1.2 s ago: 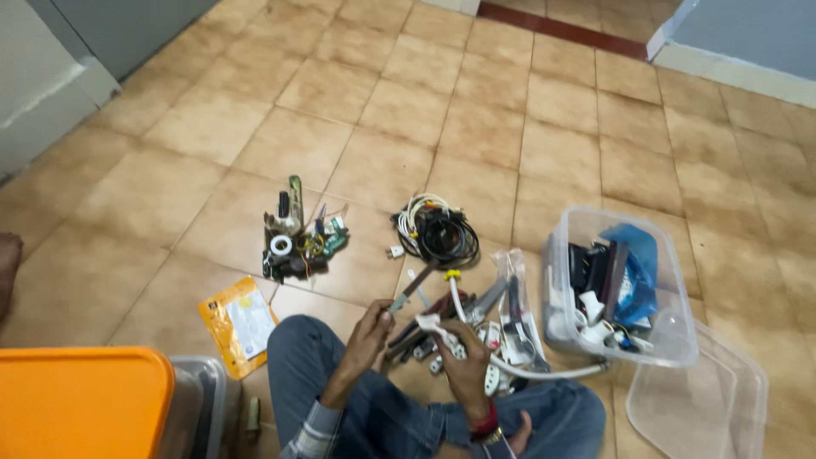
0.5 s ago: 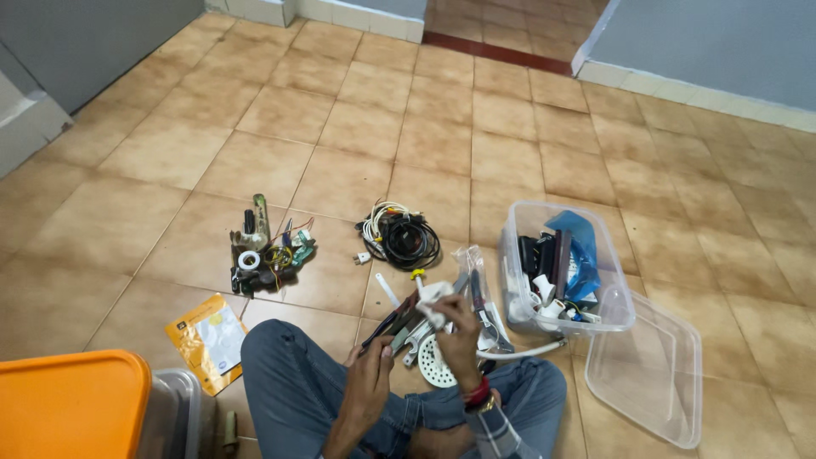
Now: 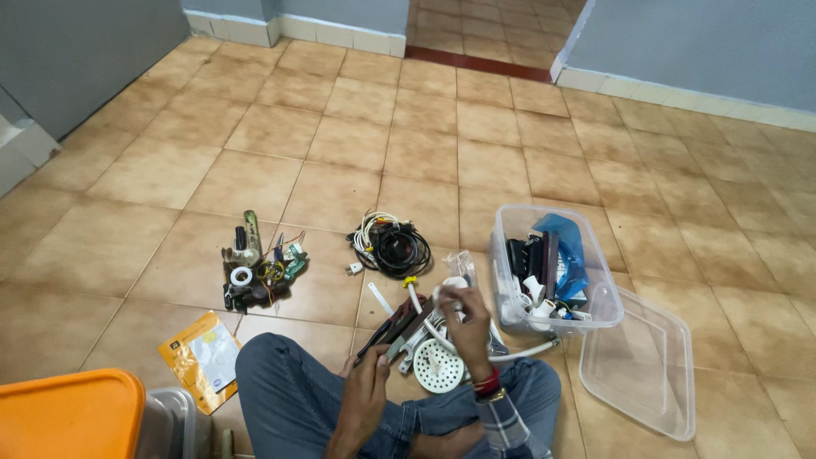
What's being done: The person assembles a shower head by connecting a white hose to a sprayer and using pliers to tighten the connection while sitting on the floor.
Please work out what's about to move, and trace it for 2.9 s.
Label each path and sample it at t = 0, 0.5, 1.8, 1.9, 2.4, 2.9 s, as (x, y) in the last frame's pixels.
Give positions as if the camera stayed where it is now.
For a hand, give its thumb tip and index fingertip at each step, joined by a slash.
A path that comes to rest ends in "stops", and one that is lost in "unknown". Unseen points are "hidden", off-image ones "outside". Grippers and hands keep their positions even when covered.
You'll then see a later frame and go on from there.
rusty flat metal blade: (407, 333) (419, 318) (413, 340) stops
small white cloth: (449, 293) (416, 346) (442, 318) (440, 321) (440, 319) (432, 324)
left hand: (383, 358)/(389, 352) (395, 352)/(400, 349) (399, 354)/(403, 356) (396, 354)/(400, 355) (393, 359)/(395, 355) (399, 354)/(400, 350)
right hand: (438, 304)/(441, 291) (417, 351)/(417, 336) (440, 334)/(442, 323) (426, 343)/(421, 333) (431, 332)/(428, 322) (436, 334)/(439, 323)

